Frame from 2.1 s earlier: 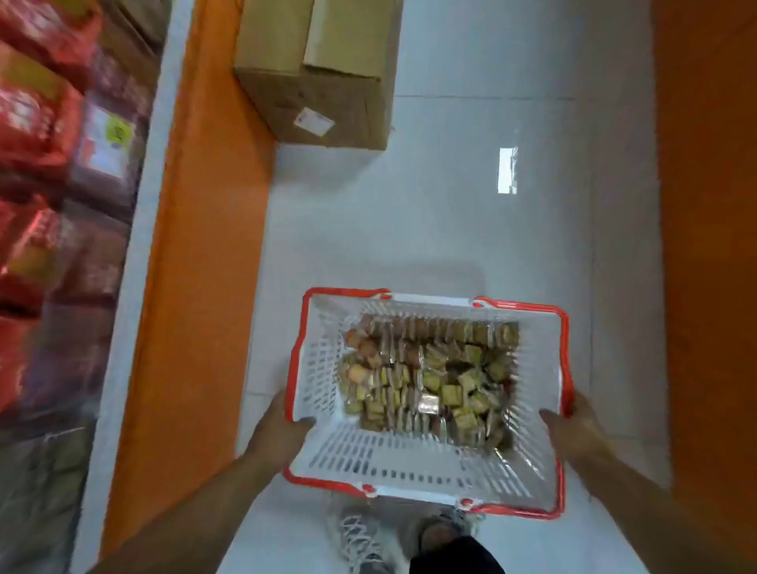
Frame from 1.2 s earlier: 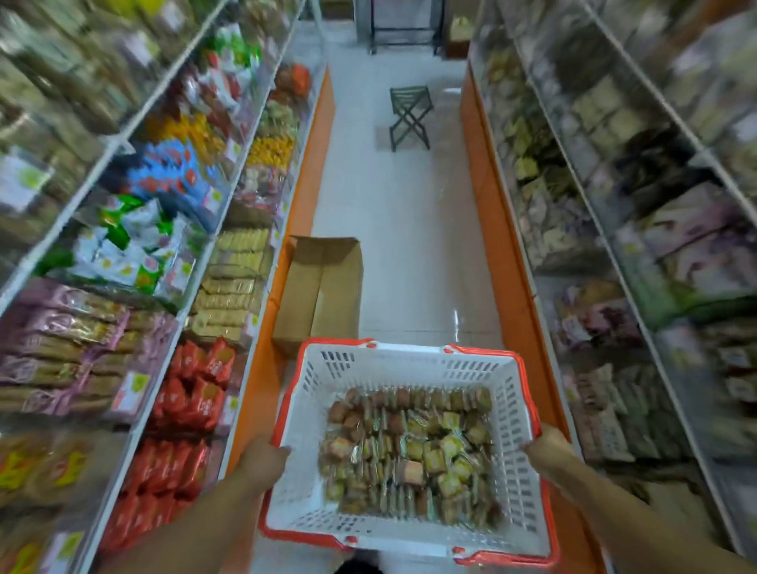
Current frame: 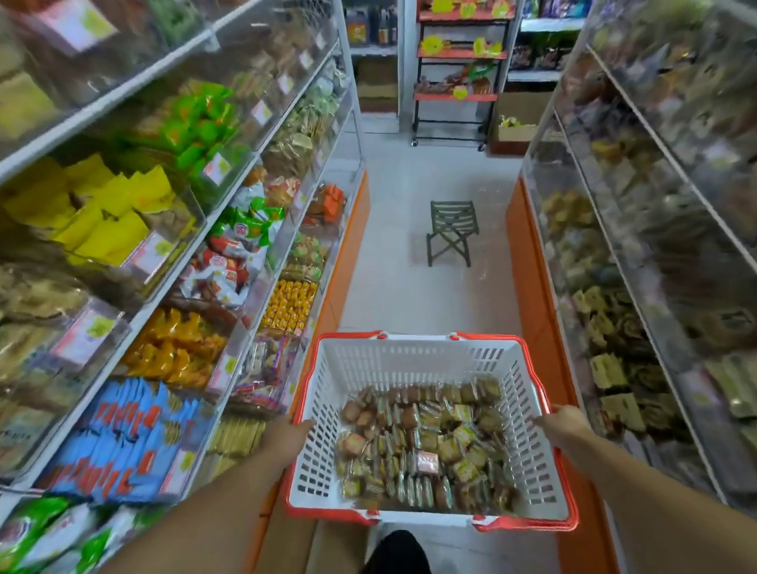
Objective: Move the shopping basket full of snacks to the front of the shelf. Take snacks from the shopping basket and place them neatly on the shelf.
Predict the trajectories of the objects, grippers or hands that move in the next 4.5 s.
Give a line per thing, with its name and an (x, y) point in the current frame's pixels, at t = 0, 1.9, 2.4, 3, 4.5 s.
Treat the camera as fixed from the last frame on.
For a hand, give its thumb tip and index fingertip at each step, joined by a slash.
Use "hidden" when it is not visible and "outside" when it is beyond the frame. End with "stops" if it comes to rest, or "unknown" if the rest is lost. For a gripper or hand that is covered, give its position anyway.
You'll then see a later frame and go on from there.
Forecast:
white shopping basket with red handles: (426, 436) (410, 126) (395, 127) (400, 171) (390, 204)
left hand: (313, 420)/(297, 420) (369, 151)/(364, 158) (378, 156)/(376, 163) (395, 198)/(393, 201) (396, 224)/(392, 227)
right hand: (532, 423)/(544, 419) (442, 102)/(444, 106) (406, 103)/(407, 107) (406, 150)/(406, 153) (397, 211)/(391, 215)

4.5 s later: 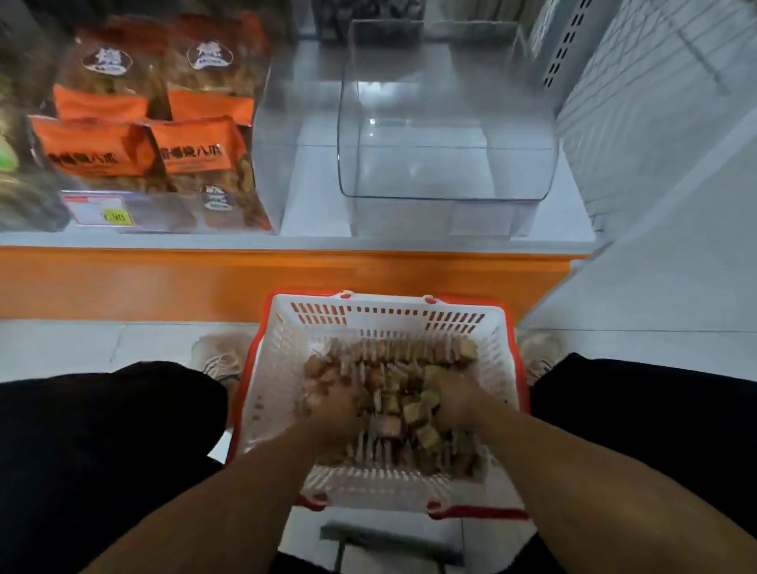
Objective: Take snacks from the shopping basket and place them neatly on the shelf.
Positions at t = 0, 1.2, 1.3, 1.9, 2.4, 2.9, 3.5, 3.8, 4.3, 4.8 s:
handful of small wrapped snacks: hidden (376, 384) (380, 377) (390, 331) (359, 203) (355, 145) (360, 122) (367, 134) (369, 149) (368, 144)
left hand: (365, 416)/(368, 403) (378, 396)/(379, 374) (377, 388)/(377, 372) (352, 341)/(359, 342) (357, 220)/(395, 223) (329, 113)/(379, 134) (339, 96)/(386, 117) (345, 110)/(379, 128) (360, 132)/(375, 139) (357, 135)/(370, 130)
right hand: (437, 412)/(430, 392) (384, 392)/(379, 374) (384, 387)/(384, 376) (390, 339)/(388, 313) (351, 192)/(359, 144) (350, 132)/(360, 84) (368, 106)/(356, 72) (396, 89)/(386, 105) (404, 81)/(401, 101) (395, 92)/(400, 89)

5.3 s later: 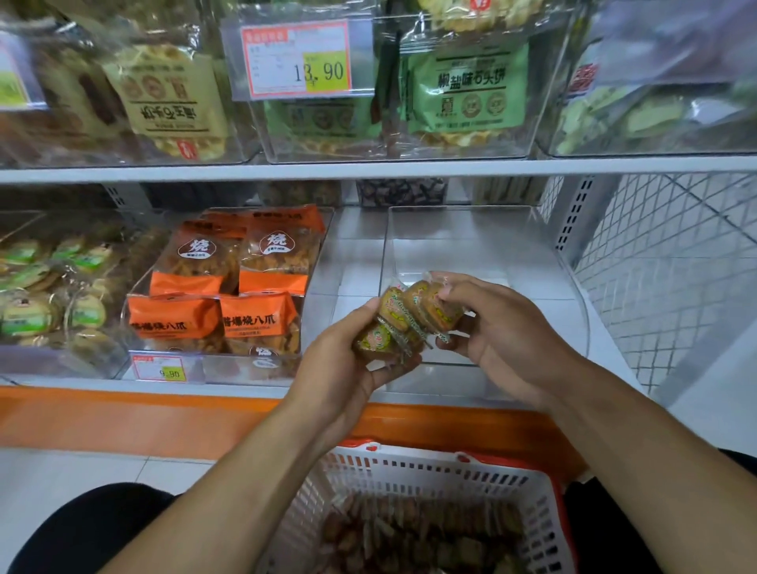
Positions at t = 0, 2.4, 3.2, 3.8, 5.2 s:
handful of small wrapped snacks: (408, 322) (408, 294) (389, 301) (385, 314) (408, 284)
left hand: (380, 303)/(410, 303) (403, 285)/(406, 266) (368, 307)/(373, 271) (380, 314)/(380, 281) (415, 338)/(429, 280)
right hand: (440, 291)/(419, 287) (414, 252)/(422, 258) (401, 295)/(397, 294) (400, 328)/(384, 325) (420, 299)/(420, 289)

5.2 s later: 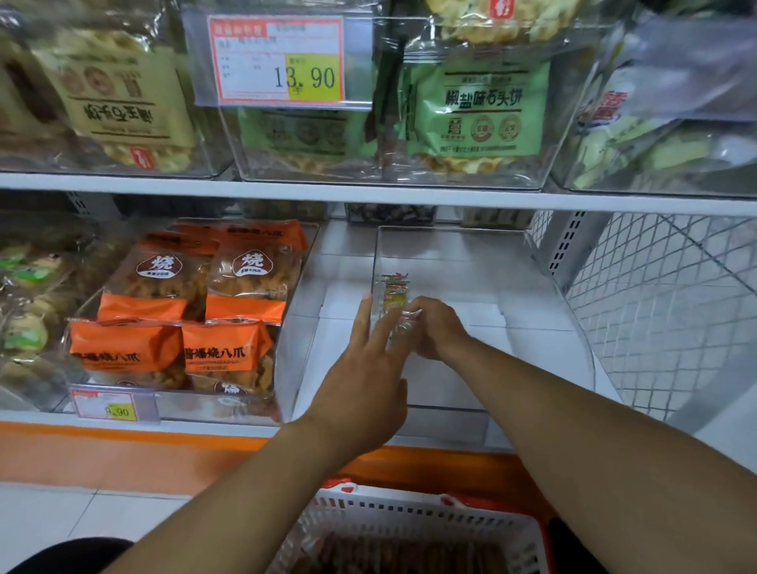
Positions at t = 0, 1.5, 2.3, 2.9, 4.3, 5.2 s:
handful of small wrapped snacks: hidden hidden outside outside (388, 389) (391, 374)
left hand: (403, 376)/(421, 312) outside outside outside (381, 385)/(401, 387) (365, 372)/(387, 342)
right hand: (409, 327)/(408, 315) outside outside outside (429, 367)/(400, 341) (436, 366)/(429, 320)

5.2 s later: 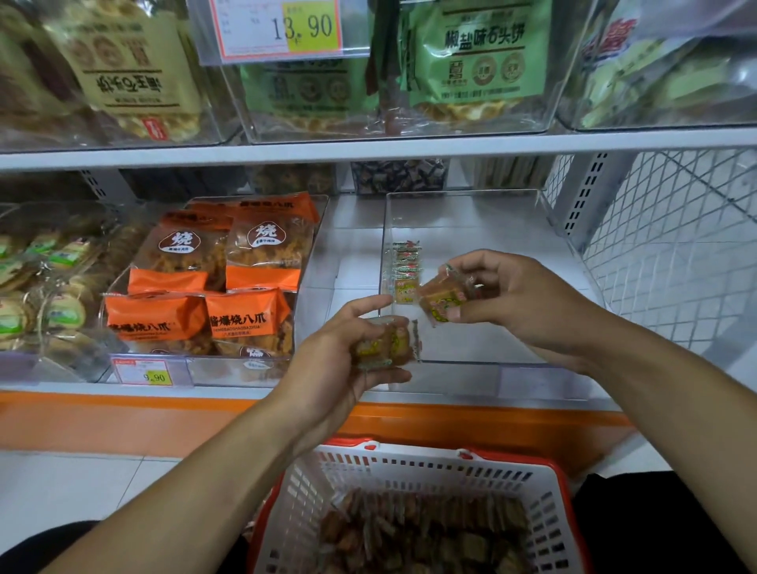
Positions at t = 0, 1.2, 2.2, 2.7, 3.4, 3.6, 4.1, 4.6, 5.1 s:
handful of small wrapped snacks: (405, 329) (376, 314) (406, 282) (411, 308) (407, 287) stops
left hand: (379, 329)/(399, 300) (381, 296)/(369, 278) (367, 291)/(372, 255) (402, 331)/(398, 271) (374, 350)/(359, 355) (385, 504)/(386, 498) outside outside outside
right hand: (448, 321)/(439, 278) (374, 250)/(387, 259) (394, 296)/(389, 278) (415, 277)/(417, 297) (422, 272)/(420, 247) (395, 423)/(389, 430) outside outside outside

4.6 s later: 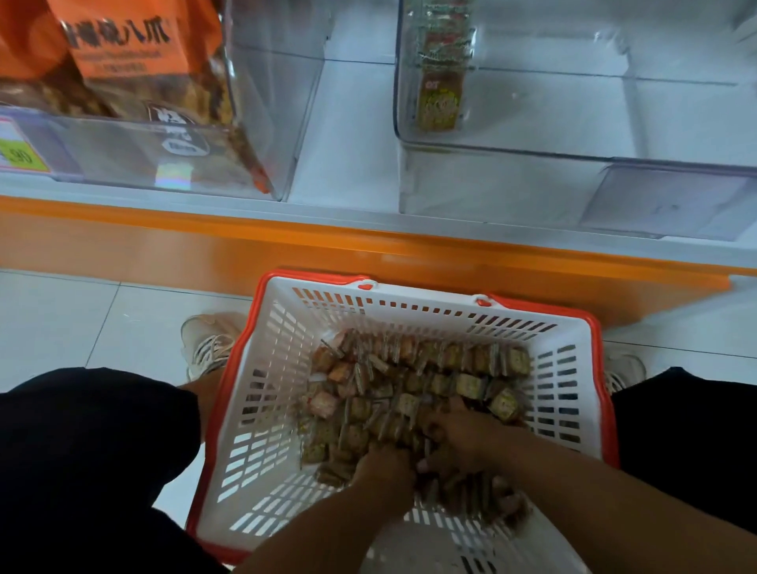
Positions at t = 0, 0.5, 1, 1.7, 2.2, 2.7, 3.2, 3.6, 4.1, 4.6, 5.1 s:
handful of small wrapped snacks: hidden (407, 430) (404, 383) (466, 28) outside (429, 5) outside (447, 31) (441, 159) (432, 156) (364, 77)
left hand: (418, 477)/(405, 464) (392, 444)/(397, 455) (414, 354)/(433, 371) outside/(510, 23) outside/(465, 15) outside outside outside (448, 42)/(423, 28) (425, 36)/(433, 34) outside/(438, 59)
right hand: (424, 468)/(425, 419) (431, 430)/(417, 413) (413, 389)/(416, 364) outside outside outside outside (514, 7)/outside (441, 147)/(446, 83) (435, 139)/outside (359, 72)/outside

